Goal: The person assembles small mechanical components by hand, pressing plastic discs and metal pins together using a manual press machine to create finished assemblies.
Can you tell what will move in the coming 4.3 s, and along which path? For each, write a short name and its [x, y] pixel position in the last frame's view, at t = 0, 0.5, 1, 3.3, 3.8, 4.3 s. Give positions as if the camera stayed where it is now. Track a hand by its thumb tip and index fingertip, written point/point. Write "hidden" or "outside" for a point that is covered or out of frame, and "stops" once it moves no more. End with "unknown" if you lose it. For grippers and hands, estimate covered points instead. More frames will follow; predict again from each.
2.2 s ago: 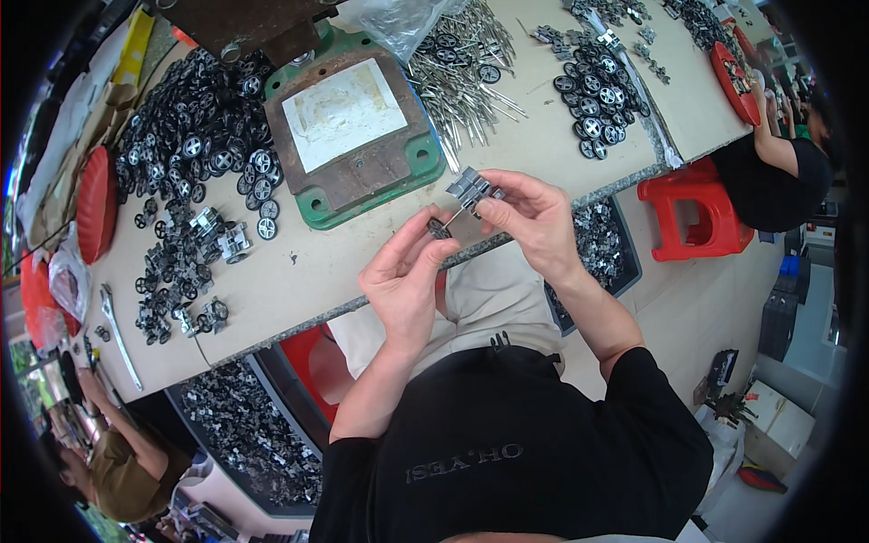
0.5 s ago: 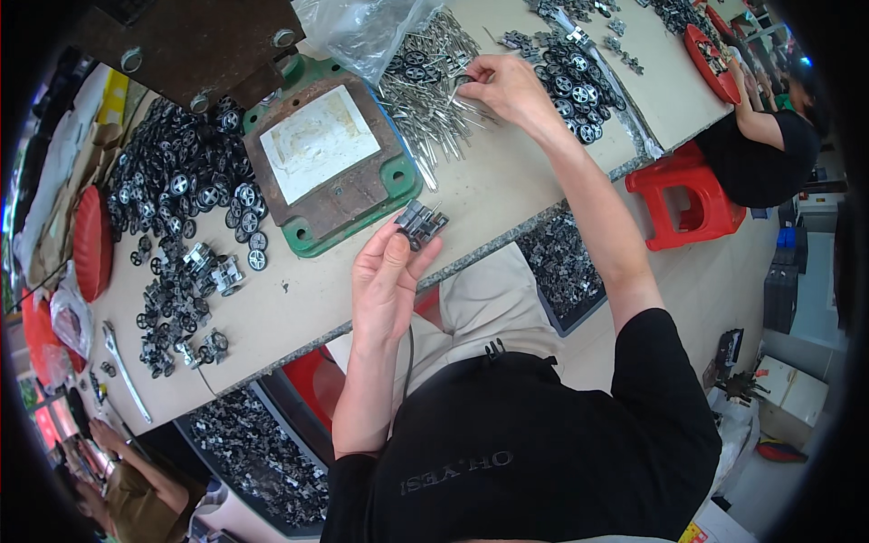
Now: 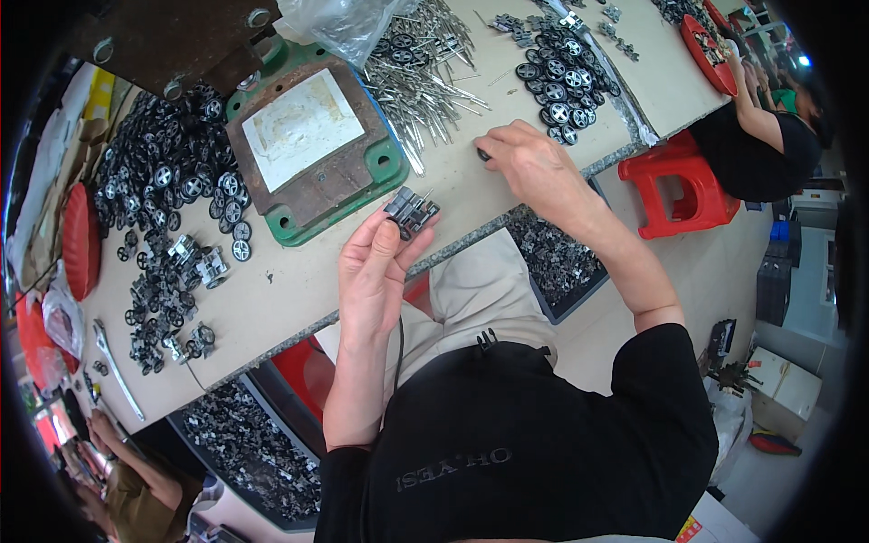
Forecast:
grey toy car chassis: [411, 210] [426, 216] [426, 219] [314, 89] [342, 81] hidden
black spoked toy wheel: [396, 227] [411, 233] [412, 235] [324, 99] [351, 89] hidden
thin metal axle pin: [415, 210] [439, 210] [441, 210] hidden hidden hidden
black spoked toy wheel: [483, 153] [453, 195] [453, 197] [313, 76] [342, 68] hidden
left hand: [388, 225]/[403, 202] [405, 227]/[421, 205] [406, 230]/[423, 206] [297, 129]/[279, 123] [323, 105]/[310, 93] [155, 265]/[132, 263]
right hand: [498, 163]/[487, 138] [468, 202]/[434, 177] [468, 206]/[436, 181] unknown

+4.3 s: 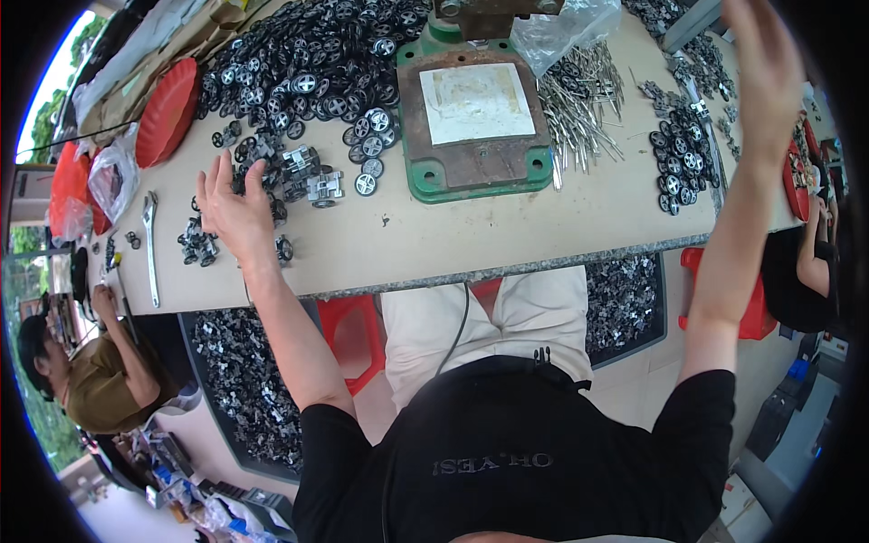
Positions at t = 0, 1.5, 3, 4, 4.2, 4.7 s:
black spoked toy wheel: [372, 167] [546, 215] [567, 214] [565, 216] [564, 218] [559, 224]
thin metal axle pin: hidden [566, 189] hidden [551, 218] stops
grey toy car chassis: hidden hidden hidden [651, 94] [627, 154] [587, 187]
black spoked toy wheel: hidden hidden [655, 136] [627, 173] stops
left hand: [265, 158]/[239, 145] [508, 216]/[525, 192] [519, 211]/[535, 197] [522, 217]/[535, 201] [523, 217]/[535, 201] [523, 225]/[530, 206]
right hand: [719, 39]/[720, 10] [576, 195]/[574, 185] [656, 140]/[656, 122] [642, 106]/[652, 89] [625, 166]/[622, 144] [597, 198]/[585, 183]

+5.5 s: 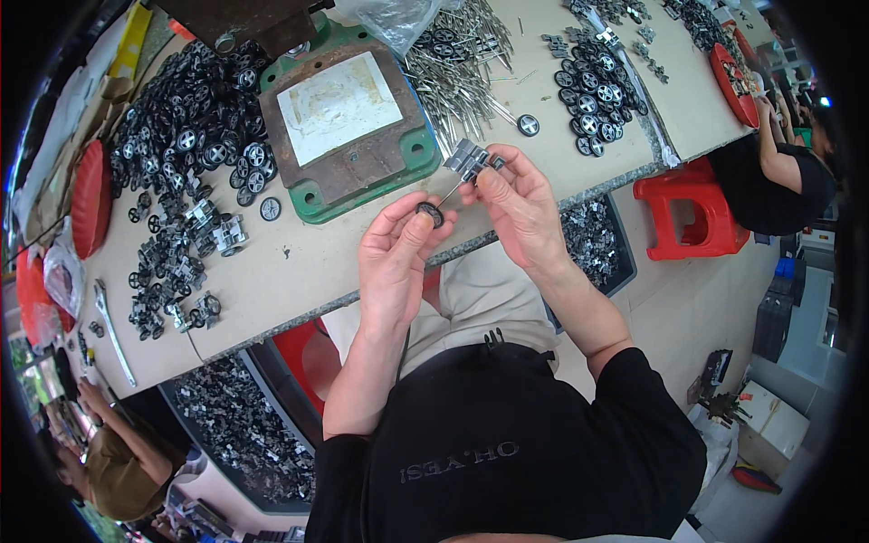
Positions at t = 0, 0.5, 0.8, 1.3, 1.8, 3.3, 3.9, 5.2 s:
black spoked toy wheel: [429, 214] [433, 216] [433, 218] [433, 220] [432, 217] [438, 218] [430, 211] [335, 97]
thin metal axle pin: [449, 194] [452, 196] [451, 196] [451, 201] [451, 204] [471, 199] [458, 191] hidden
grey toy car chassis: [470, 160] [470, 159] [471, 157] [468, 169] [454, 189] [455, 201] [446, 198] [324, 89]
black spoked toy wheel: [527, 125] [527, 125] [527, 125] [527, 125] [527, 125] [488, 183] [473, 182] [323, 75]
left hand: [423, 217]/[424, 195] [430, 220]/[428, 200] [425, 219]/[425, 199] [430, 224]/[428, 202] [431, 224]/[417, 194] [432, 215]/[437, 192] [432, 217]/[429, 191] [330, 99]/[314, 86]
right hand: [490, 173]/[481, 154] [479, 173]/[474, 144] [483, 175]/[479, 142] [474, 193]/[471, 154] [468, 197]/[461, 164] [499, 200]/[471, 167] [477, 201]/[466, 184] unknown

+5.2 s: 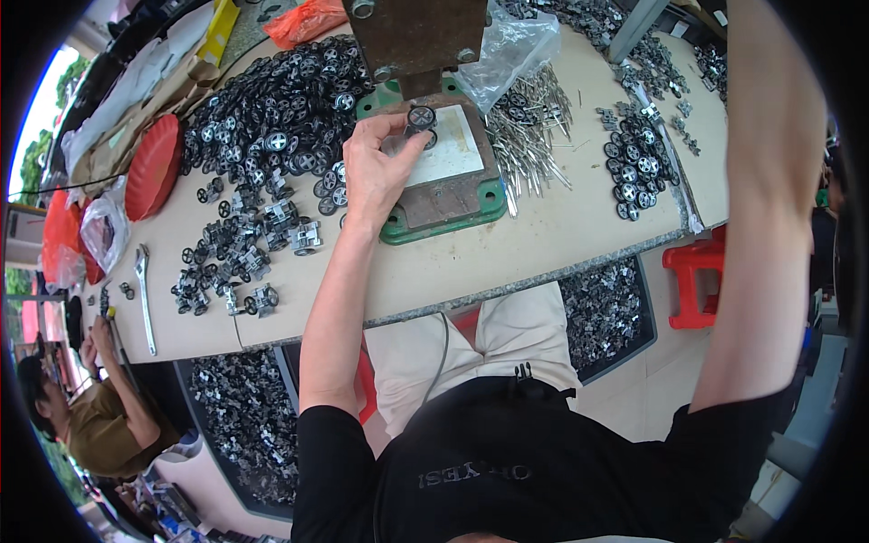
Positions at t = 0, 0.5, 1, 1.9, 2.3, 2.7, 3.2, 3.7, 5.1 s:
black spoked toy wheel: [355, 219] [355, 219] [355, 219] [470, 245] [476, 248] [479, 244] [488, 243] [489, 254] [495, 247]
thin metal axle pin: hidden hidden hidden hidden [560, 178] [509, 235] [507, 230] [503, 234] [501, 244]
left hand: [423, 139]/[409, 125] [417, 141]/[400, 124] [298, 203]/[279, 185] [455, 240]/[472, 225] [464, 246]/[478, 227] [469, 241]/[481, 223] [487, 262]/[491, 242] [481, 266]/[484, 237] [482, 249]/[495, 226]

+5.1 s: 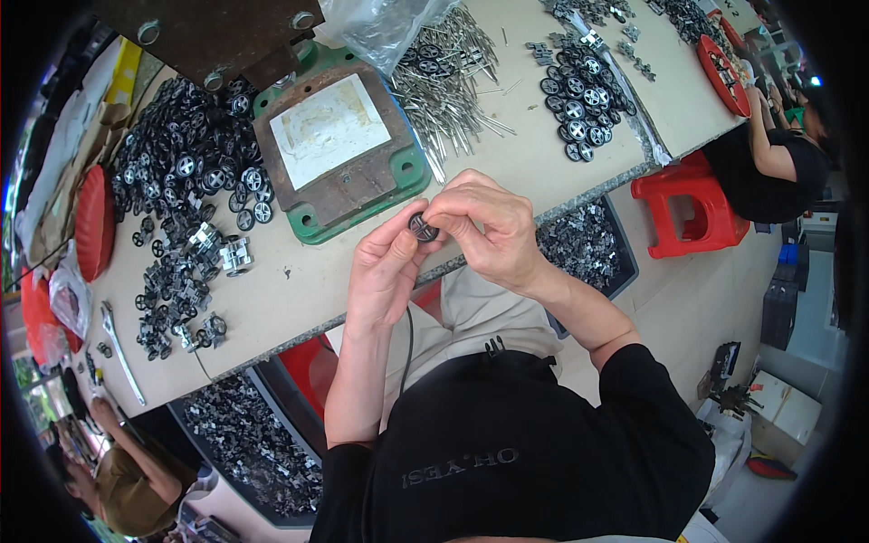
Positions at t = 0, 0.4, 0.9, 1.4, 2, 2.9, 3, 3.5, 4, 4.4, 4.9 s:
black spoked toy wheel: [424, 227] [416, 223] [416, 220] [420, 221] [421, 222] [423, 224] [423, 225] [417, 223] [428, 222] [431, 223] [406, 222]
thin metal axle pin: [426, 225] [431, 214] [436, 202] [443, 203] [445, 206] [446, 207] [446, 207] [441, 208] [444, 213] [461, 212] [429, 214]
grey toy car chassis: hidden hidden [499, 67] [469, 177] [471, 178] [467, 172] [467, 172] [467, 174] [451, 197] [445, 208] [425, 215]
right hand: [436, 218]/[434, 212] [518, 54]/[521, 49] [513, 77]/[518, 67] [490, 188]/[477, 164] [490, 187]/[476, 167] [481, 182]/[470, 170] [481, 181]/[470, 170] [472, 195]/[465, 175] [458, 210]/[451, 203] [448, 232]/[446, 216] [550, 84]/[552, 72]

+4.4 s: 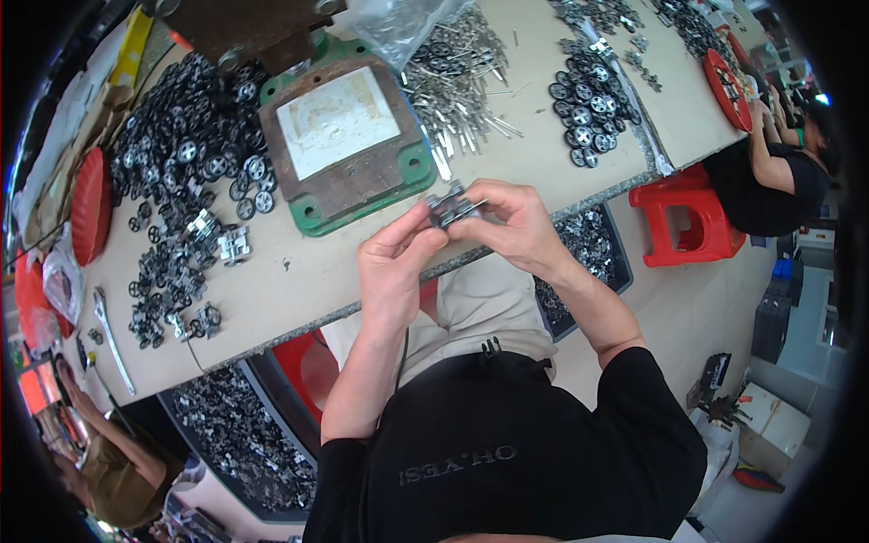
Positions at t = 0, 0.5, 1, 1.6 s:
black spoked toy wheel: [434, 220] [410, 218] [412, 218] [421, 227]
thin metal axle pin: [466, 210] [434, 210] [433, 205] [445, 208]
grey toy car chassis: [449, 205] [429, 211] [429, 207] [436, 213]
black spoked toy wheel: hidden [557, 90] [513, 146] [492, 167]
left hand: [439, 234]/[428, 201] [401, 225]/[415, 200] [406, 219]/[416, 191] [413, 224]/[421, 196]
right hand: [452, 229]/[451, 213] [559, 87]/[561, 76] [524, 151]/[526, 138] [503, 179]/[488, 152]

